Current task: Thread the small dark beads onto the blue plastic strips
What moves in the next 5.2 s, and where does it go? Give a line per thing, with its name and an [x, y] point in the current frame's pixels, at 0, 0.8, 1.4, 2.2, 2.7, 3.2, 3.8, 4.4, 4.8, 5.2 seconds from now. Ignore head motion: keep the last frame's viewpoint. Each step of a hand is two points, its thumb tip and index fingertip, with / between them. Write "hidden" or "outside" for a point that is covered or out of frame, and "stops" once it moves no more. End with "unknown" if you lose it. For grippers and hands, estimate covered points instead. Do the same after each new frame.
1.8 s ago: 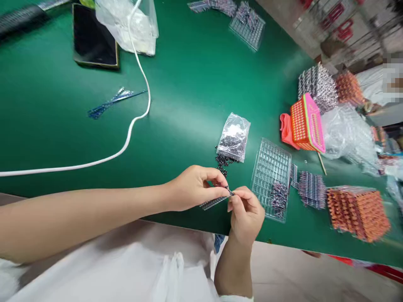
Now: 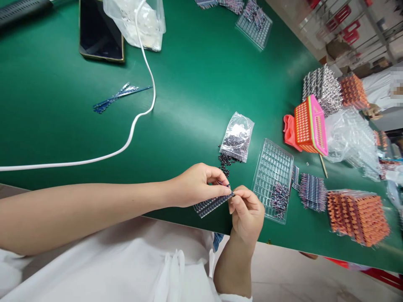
left hand: [232, 193]/[227, 192] [232, 194]/[225, 196] [228, 199]/[223, 200] [230, 192]/[223, 195] [230, 192]/[224, 194] [230, 192]/[223, 193] [231, 194]/[224, 194] [230, 193]/[223, 194] [230, 198]/[224, 197] [228, 196]/[224, 199]
right hand: [234, 196]/[234, 195] [233, 196]/[232, 196] [229, 199]/[227, 199] [230, 196]/[229, 195] [232, 195]/[230, 193] [232, 195]/[230, 194] stops

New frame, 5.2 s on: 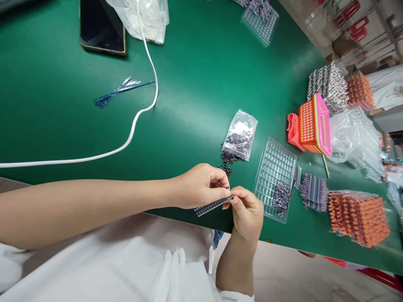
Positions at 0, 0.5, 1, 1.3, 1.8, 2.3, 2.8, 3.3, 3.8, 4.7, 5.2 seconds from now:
bunch of blue plastic strips: [212, 206] [212, 206] [211, 206] [210, 206] [209, 206] [209, 204] [214, 203] [220, 198] [219, 207] [216, 180] [216, 180]
left hand: [231, 195]/[226, 197] [230, 196]/[225, 201] [228, 197]/[223, 202] [226, 198]/[221, 202] [226, 197]/[219, 202] [229, 195]/[223, 196] [236, 194]/[230, 192] [234, 194]/[232, 187] [234, 203]/[222, 209] [233, 169]/[225, 170] [232, 170]/[225, 171]
right hand: [232, 197]/[230, 195] [230, 197]/[230, 196] [229, 198]/[229, 197] [228, 199]/[228, 198] [226, 200]/[227, 197] [228, 194]/[227, 194] [243, 193]/[234, 190] [236, 190]/[233, 191] [232, 202]/[229, 201] [249, 197]/[246, 187] [231, 190]/[225, 182]

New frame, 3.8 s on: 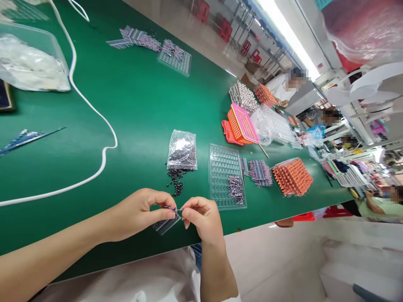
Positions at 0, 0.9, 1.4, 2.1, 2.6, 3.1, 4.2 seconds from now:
bunch of blue plastic strips: [166, 221] [159, 198] [160, 199] [160, 198] [162, 202] [162, 207] [167, 207]
left hand: [179, 211]/[171, 222] [172, 182]/[167, 185] [172, 183]/[168, 186] [172, 183]/[169, 185] [173, 188]/[170, 192] [177, 205]/[177, 209] [178, 205]/[175, 207]
right hand: [180, 211]/[181, 211] [203, 199]/[198, 192] [187, 201]/[179, 196] [183, 200]/[178, 196] [184, 197]/[182, 201] [189, 196]/[189, 199] [190, 198]/[190, 198]

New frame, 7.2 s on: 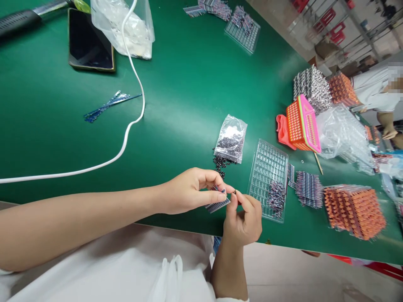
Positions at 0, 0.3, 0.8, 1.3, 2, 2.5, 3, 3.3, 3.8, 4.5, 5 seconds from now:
bunch of blue plastic strips: [217, 205] [218, 204] [217, 202] [218, 202] [218, 200] [217, 200] [216, 200] [216, 200] [216, 200] [210, 209] [206, 212]
right hand: [233, 195]/[235, 193] [232, 195]/[234, 192] [231, 195]/[233, 192] [232, 196]/[234, 193] [232, 196]/[234, 193] [231, 196]/[232, 192] [232, 198]/[231, 195] [231, 198]/[230, 197] [231, 198]/[230, 196] [228, 202]/[225, 201] [225, 202]/[223, 201]

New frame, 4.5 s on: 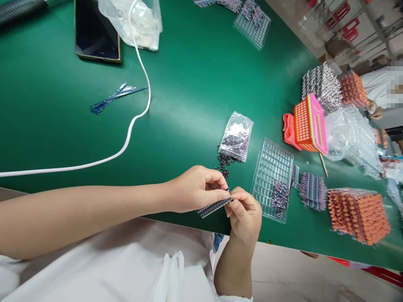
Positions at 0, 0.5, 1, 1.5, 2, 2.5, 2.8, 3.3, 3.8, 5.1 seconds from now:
bunch of blue plastic strips: [213, 207] [210, 210] [209, 210] [209, 210] [210, 210] [207, 210] [209, 206] [214, 201] [222, 198] [216, 177]
left hand: [230, 197]/[223, 199] [229, 199]/[223, 200] [228, 199]/[222, 203] [228, 200]/[221, 204] [228, 199]/[220, 204] [222, 201]/[216, 205] [229, 195]/[222, 198] [229, 194]/[228, 192] [230, 193]/[224, 201] [228, 167]/[222, 168]
right hand: [232, 201]/[229, 199] [230, 201]/[227, 199] [227, 202]/[227, 200] [226, 201]/[228, 198] [225, 201]/[227, 198] [223, 203]/[224, 201] [228, 197]/[228, 195] [232, 195]/[230, 193] [233, 198]/[230, 198] [229, 189]/[223, 180]

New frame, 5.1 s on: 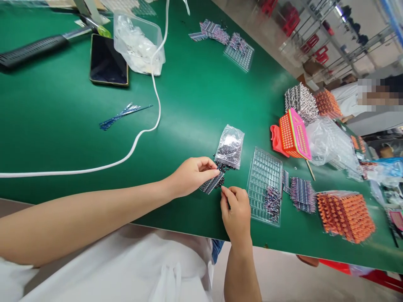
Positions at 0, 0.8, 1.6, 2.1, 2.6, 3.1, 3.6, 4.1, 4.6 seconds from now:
bunch of blue plastic strips: [212, 182] [212, 183] [221, 202] stops
left hand: [222, 173]/[218, 174] [221, 175]/[217, 176] [226, 200]/[224, 201] stops
right hand: [225, 194]/[219, 186] [222, 187]/[220, 188] [234, 197]/[234, 196] [233, 197]/[235, 196] [233, 196]/[236, 194] [232, 197]/[234, 195] [231, 197]/[233, 195] [231, 197]/[234, 195] [233, 198]/[233, 198]

